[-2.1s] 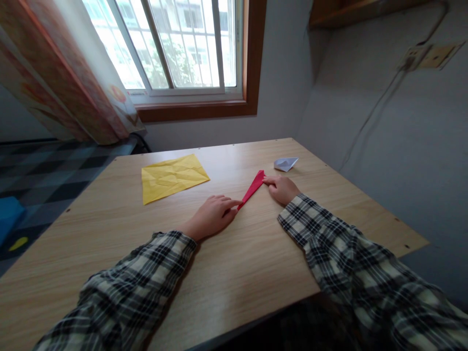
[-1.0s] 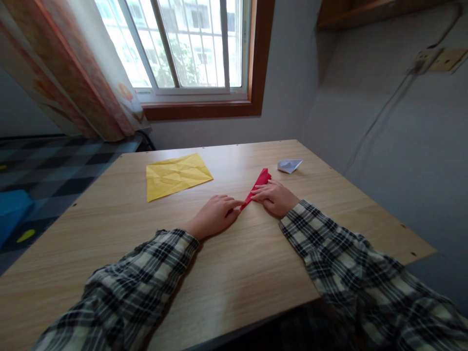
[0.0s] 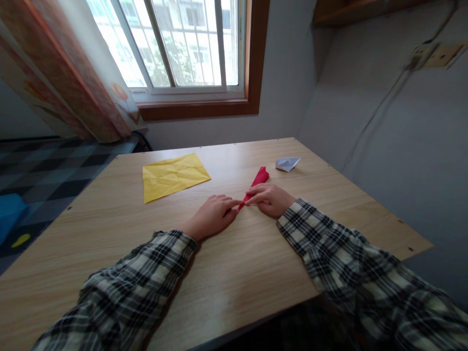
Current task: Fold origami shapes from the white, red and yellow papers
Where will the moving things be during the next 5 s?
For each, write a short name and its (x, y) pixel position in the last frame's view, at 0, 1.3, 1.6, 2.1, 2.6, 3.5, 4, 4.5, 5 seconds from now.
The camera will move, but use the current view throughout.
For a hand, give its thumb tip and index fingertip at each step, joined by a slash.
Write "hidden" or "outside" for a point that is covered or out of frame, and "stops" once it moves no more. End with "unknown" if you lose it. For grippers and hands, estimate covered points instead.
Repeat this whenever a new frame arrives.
red paper airplane: (256, 183) (256, 182) (257, 184) (251, 181) (251, 181) (248, 200) (250, 199) (253, 195) (253, 195)
left hand: (238, 210)/(245, 207) (237, 208)/(244, 203) (239, 213)/(243, 203) (231, 207)/(241, 207) (235, 207)/(245, 200) (236, 210)/(243, 211) (232, 204)/(238, 204) (227, 200)/(233, 199) (226, 197)/(227, 199)
right hand: (258, 202)/(244, 205) (273, 183)/(268, 182) (272, 183)/(268, 181) (272, 184)/(266, 181) (275, 177)/(270, 178) (250, 200)/(250, 200) (257, 196)/(256, 196) (265, 190)/(265, 192) (263, 187)/(262, 189)

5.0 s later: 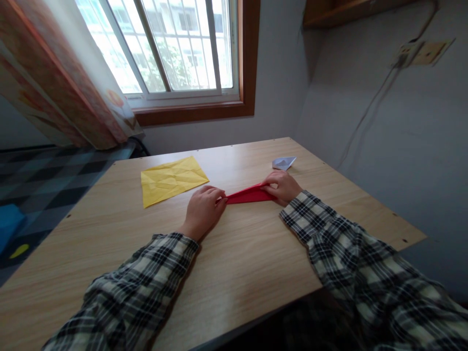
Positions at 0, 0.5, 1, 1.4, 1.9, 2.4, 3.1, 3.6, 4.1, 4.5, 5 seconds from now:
red paper airplane: (251, 195) (256, 178) (264, 176) (263, 169) (265, 163) stops
yellow paper sheet: (173, 180) (173, 180) (173, 180) (173, 180) (173, 180) (173, 180) (170, 178) (181, 180) (198, 182) (219, 192) (228, 197)
left hand: (225, 198)/(225, 200) (220, 191)/(219, 186) (221, 193)/(221, 184) (222, 194)/(223, 186) (222, 195)/(225, 188) (223, 196)/(226, 189) (193, 191)/(194, 181) (194, 191)/(188, 185) (204, 193)/(201, 198) (221, 204)/(220, 208) (207, 205)/(213, 198)
right hand: (261, 187)/(261, 189) (274, 171)/(271, 172) (272, 178)/(271, 174) (270, 176)/(269, 173) (272, 170)/(270, 164) (267, 166)/(268, 158) (260, 180)/(254, 177) (256, 186)/(249, 185) (254, 189)/(246, 184) (251, 197)/(241, 181) (261, 195)/(248, 195)

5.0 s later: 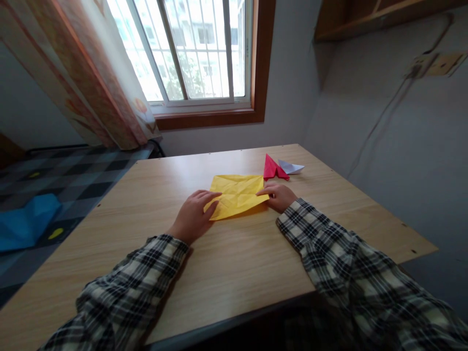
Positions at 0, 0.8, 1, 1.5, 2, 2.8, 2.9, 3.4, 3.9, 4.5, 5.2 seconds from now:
yellow paper sheet: (237, 195) (236, 197) (236, 196) (236, 197) (237, 190) (236, 185) (236, 186) (237, 191) (236, 192) stops
left hand: (218, 202)/(223, 196) (210, 202)/(216, 198) (211, 202)/(216, 198) (210, 204)/(215, 204) (213, 201)/(215, 206) (210, 199)/(208, 207) (210, 198)/(207, 206) (208, 200)/(208, 197) (237, 221)/(240, 206) stops
right hand: (267, 197)/(255, 196) (261, 196)/(258, 196) (261, 196)/(257, 195) (262, 198)/(258, 196) (262, 196)/(259, 191) (263, 191)/(272, 198) (263, 192)/(272, 198) (262, 196)/(273, 201) (261, 196)/(272, 202) (262, 192)/(271, 200) (243, 208)/(241, 196)

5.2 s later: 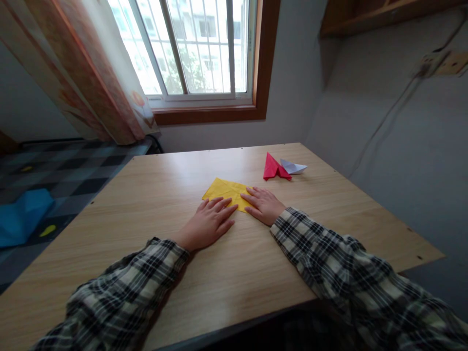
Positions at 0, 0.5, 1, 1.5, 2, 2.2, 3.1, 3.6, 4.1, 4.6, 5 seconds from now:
yellow paper sheet: (234, 195) (233, 203) (233, 205) (231, 206) (231, 205) (231, 205) (238, 198) (237, 201) (238, 199) (234, 195) (234, 197)
left hand: (234, 221)/(238, 208) (230, 211)/(233, 207) (231, 212)/(228, 198) (222, 205)/(214, 192) (221, 204)/(211, 191) (220, 203)/(208, 190) (239, 222)/(241, 208) (235, 217)/(236, 213) (231, 208)/(229, 211) (228, 202)/(227, 210) (230, 204)/(231, 212)
right hand: (243, 209)/(240, 195) (242, 217)/(235, 202) (242, 218)/(235, 204) (243, 218)/(235, 204) (243, 218)/(236, 204) (243, 218)/(236, 204) (257, 197)/(253, 198) (257, 197)/(251, 199) (255, 190)/(253, 199) (249, 211)/(243, 191) (254, 204)/(248, 206)

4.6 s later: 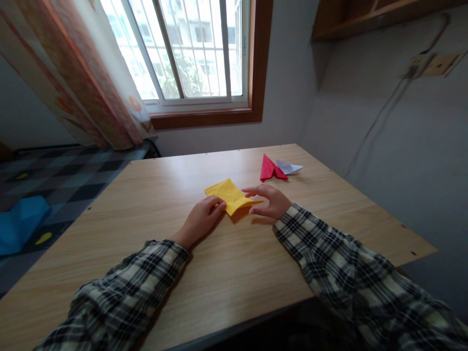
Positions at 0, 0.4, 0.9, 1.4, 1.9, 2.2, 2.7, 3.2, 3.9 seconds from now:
left hand: (225, 204)/(225, 212) (228, 206)/(229, 214) (228, 211)/(235, 207) (228, 211)/(234, 209) (230, 214)/(237, 206) (232, 217)/(240, 209) (233, 217)/(240, 212) stops
right hand: (246, 212)/(241, 192) (251, 205)/(245, 208) (258, 204)/(248, 203) (255, 201)/(252, 203) (255, 200)/(253, 192) (258, 200)/(255, 191) (258, 201)/(255, 199) (257, 201)/(256, 201) (244, 207)/(236, 207)

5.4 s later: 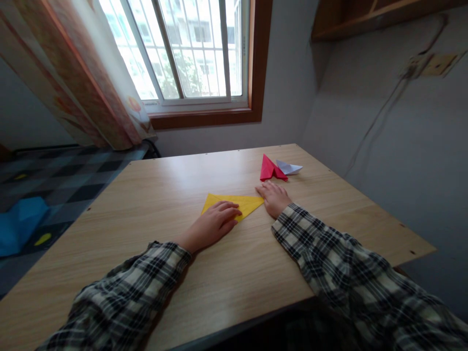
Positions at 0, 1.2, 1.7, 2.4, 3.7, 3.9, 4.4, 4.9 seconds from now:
yellow paper sheet: (234, 205) (235, 201) (233, 179) (233, 192) (236, 203) (236, 204) (240, 204) (241, 204)
left hand: (237, 220)/(243, 217) (234, 213)/(237, 207) (220, 199)/(201, 174) (218, 200)/(197, 176) (220, 209)/(224, 192) (222, 210)/(230, 196) (229, 216)/(239, 205) (231, 217)/(240, 205)
right hand: (264, 196)/(255, 188) (247, 202)/(245, 202) (253, 185)/(254, 185) (250, 194)/(250, 193) (254, 203)/(245, 199) stops

